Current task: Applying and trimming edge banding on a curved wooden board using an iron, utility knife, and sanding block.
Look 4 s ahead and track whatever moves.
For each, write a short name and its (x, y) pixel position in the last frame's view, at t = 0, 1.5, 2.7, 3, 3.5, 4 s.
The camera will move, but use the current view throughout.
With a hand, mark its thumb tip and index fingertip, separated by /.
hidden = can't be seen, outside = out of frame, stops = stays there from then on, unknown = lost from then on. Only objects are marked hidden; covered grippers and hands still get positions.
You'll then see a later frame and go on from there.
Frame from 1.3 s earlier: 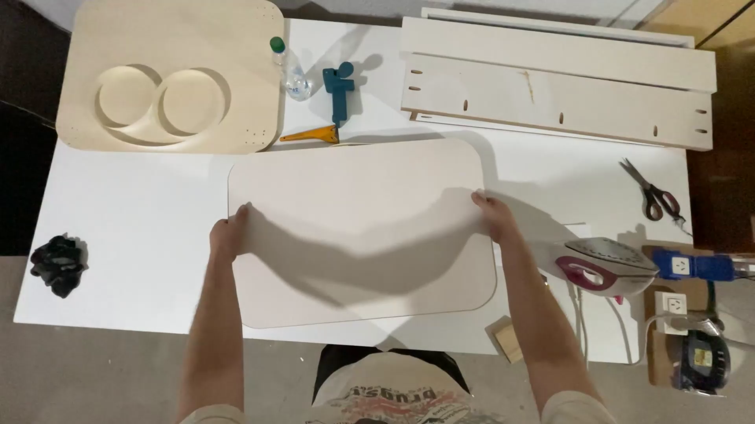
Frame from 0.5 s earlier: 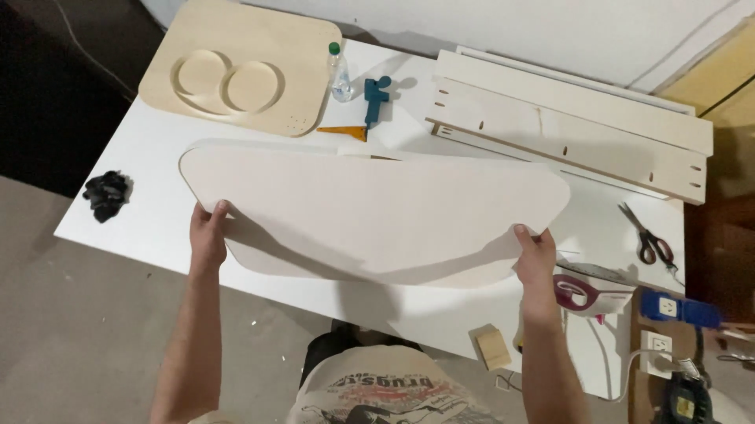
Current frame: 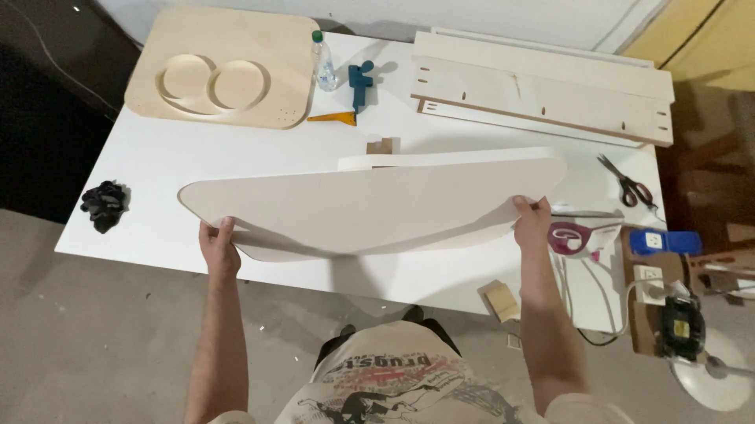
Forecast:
white rounded wooden board: (372, 207) (377, 231) (384, 232) (355, 230) stops
yellow utility knife: (532, 278) (532, 278) (559, 294) (473, 297) (402, 253) (393, 246)
left hand: (235, 216)/(221, 206) (367, 215)/(372, 212) (370, 215)/(372, 214) (366, 214)/(366, 212) stops
right hand: (511, 198)/(526, 185) (408, 214)/(392, 198) (552, 291)/(554, 294) (471, 298)/(465, 295) (395, 265)/(401, 266) (388, 252)/(398, 253)

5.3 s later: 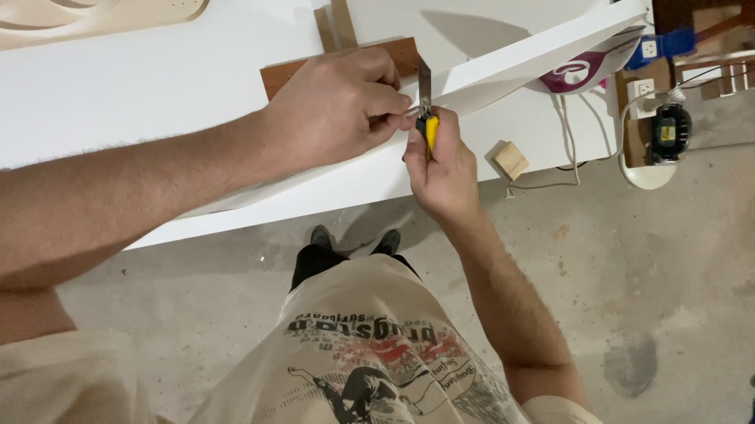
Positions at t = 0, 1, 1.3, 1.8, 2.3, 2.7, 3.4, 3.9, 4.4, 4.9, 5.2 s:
white rounded wooden board: (389, 132) (388, 128) (387, 129) (382, 112) (358, 68) (370, 42) (365, 63) (364, 59) (364, 52) (390, 42) (402, 48)
yellow utility knife: (428, 127) (426, 127) (425, 129) (431, 130) (438, 156) (441, 161) (456, 181) (454, 163) (449, 164) (445, 160) (443, 155)
left hand: (407, 113)/(389, 123) (394, 109)/(390, 125) (392, 110)/(381, 128) (392, 136)/(385, 125) (383, 101)/(384, 112) (380, 101)/(407, 29) (381, 105)/(406, 89) (377, 101)/(402, 78) (376, 95)/(402, 67) (377, 99)/(412, 40) (380, 105)/(411, 39)
right hand: (417, 134)/(417, 120) (417, 142)/(427, 129) (418, 143)/(430, 129) (417, 158)/(432, 136) (425, 166)/(435, 149) (422, 163)/(434, 145) (428, 168)/(443, 160) (428, 139)/(431, 145) (425, 154)/(433, 146) (424, 160)/(433, 149) (424, 161)/(436, 150)

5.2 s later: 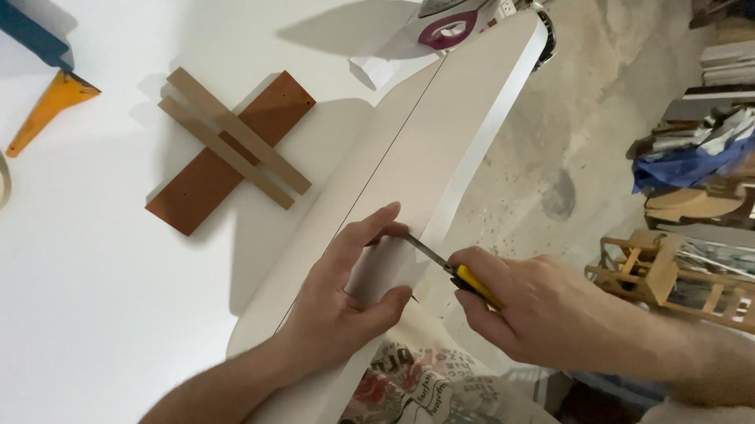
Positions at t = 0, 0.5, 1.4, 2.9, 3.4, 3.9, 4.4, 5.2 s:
white rounded wooden board: (383, 218) (396, 215) (397, 216) (402, 222) (394, 220) stops
yellow utility knife: (470, 283) (464, 276) (454, 271) (470, 260) (462, 277) (458, 273) (454, 268) (449, 253)
left hand: (401, 289)/(391, 209) (401, 287)/(410, 230) (403, 284)/(405, 228) (401, 287)/(405, 247) (401, 284)/(406, 220) (396, 285)/(411, 231) (399, 279)/(407, 227) (394, 285)/(386, 231)
right hand: (460, 301)/(454, 273) (461, 301)/(462, 277) (458, 295)/(469, 296) (444, 268)/(449, 240) (453, 304)/(465, 289) (451, 296)/(476, 297) (449, 287)/(475, 301) (417, 263)/(416, 220)

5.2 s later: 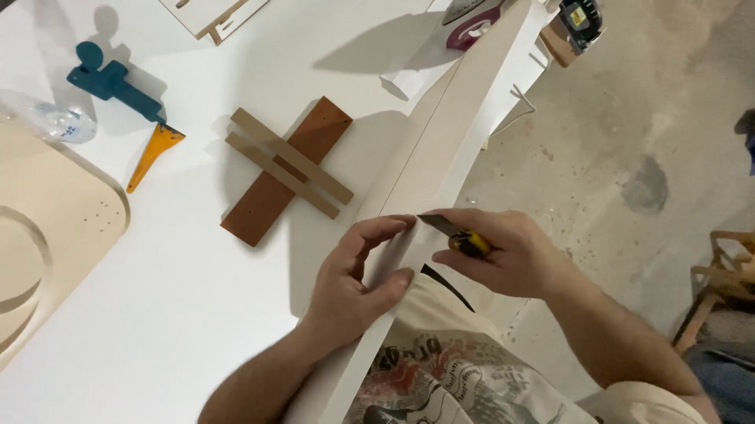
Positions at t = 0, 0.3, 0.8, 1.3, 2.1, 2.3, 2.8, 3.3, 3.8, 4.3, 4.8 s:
white rounded wooden board: (407, 212) (411, 225) (421, 228) (437, 231) (414, 244) (409, 248) (405, 252) (403, 264) (394, 276) (390, 274) (387, 272)
yellow utility knife: (467, 243) (462, 229) (463, 221) (482, 230) (468, 234) (465, 235) (463, 233) (467, 233) (472, 240) stops
left hand: (412, 274)/(401, 224) (412, 276)/(408, 240) (430, 270)/(419, 252) (427, 255)/(424, 255) (431, 254)/(426, 255) (431, 254)/(424, 256) (433, 256)/(423, 256) (432, 256)/(427, 261) (426, 261)/(424, 258) (436, 271)/(442, 222) (436, 265)/(437, 224)
right hand: (437, 254)/(432, 213) (432, 243)/(424, 212) (443, 240)/(437, 208) (473, 247)/(465, 232) (462, 246)/(445, 231) (458, 247)/(442, 229) (457, 246)/(442, 230) (466, 251)/(464, 234) (468, 254)/(482, 252) (475, 253)/(497, 254) (472, 257)/(491, 259)

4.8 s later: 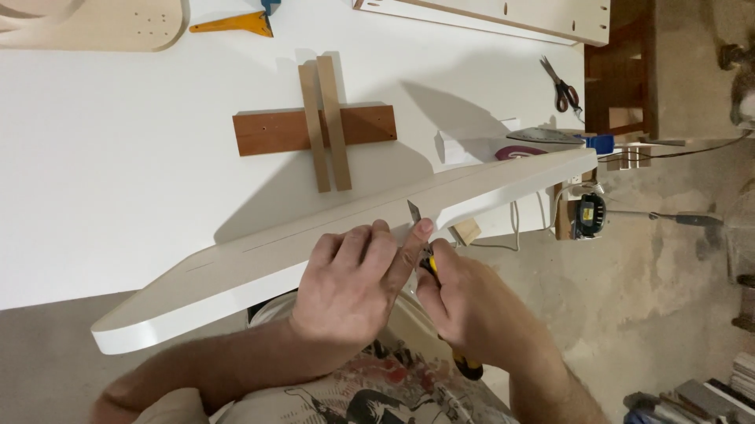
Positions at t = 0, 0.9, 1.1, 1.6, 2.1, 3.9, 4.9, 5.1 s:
white rounded wooden board: (354, 231) (352, 226) (352, 225) (366, 240) (409, 239) hidden (410, 280) (403, 277)
yellow utility knife: (433, 266) (432, 264) (432, 262) (465, 270) (456, 237) (525, 197) hidden hidden
left hand: (394, 258)/(424, 223) (393, 244)/(423, 216) (389, 251)/(423, 216) (384, 255)/(403, 220) (396, 253)/(397, 231) unknown
right hand: (420, 282)/(433, 294) (423, 274)/(437, 285) (422, 270)/(437, 282) (452, 275)/(449, 274) (440, 240)/(447, 205) (528, 205)/(530, 197) (511, 221)/(501, 220) (475, 239)/(462, 240)

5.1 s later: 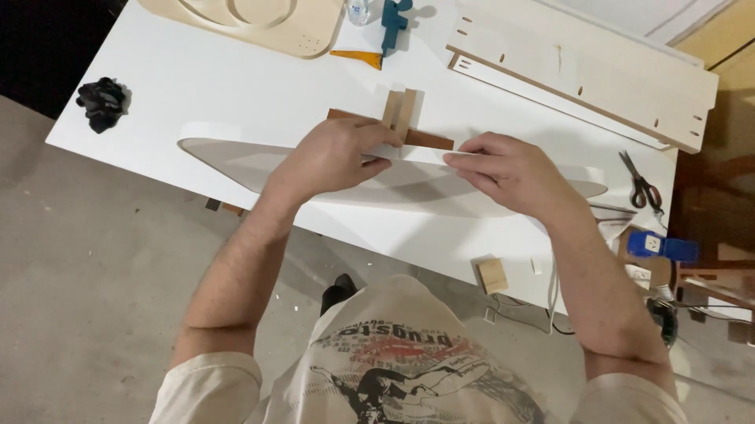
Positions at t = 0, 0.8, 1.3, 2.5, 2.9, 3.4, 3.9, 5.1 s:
white rounded wooden board: (389, 177) (389, 172) (416, 173) (423, 167) (425, 161) (418, 177) (419, 185) (418, 179)
white and magenta clothes iron: (604, 218) (604, 218) (604, 218) (604, 218) (604, 218) (604, 218) (626, 222) (632, 213)
white sheet of paper: (536, 204) (536, 204) (536, 204) (536, 204) (536, 204) (536, 204) (536, 204) (610, 114)
left hand: (387, 164)/(397, 145) (397, 165)/(397, 158) (405, 152)/(406, 152) (408, 154)/(409, 155) (412, 149)/(412, 151) (400, 161)/(402, 162) (398, 167)/(403, 162) (421, 154)/(417, 156)
right hand: (463, 170)/(449, 163) (419, 191)/(411, 172) (523, 272)/(520, 269) (527, 188)/(519, 186) (512, 222)/(507, 216) (552, 249)/(567, 250) (607, 232)/(609, 234) (645, 178)/(675, 159)

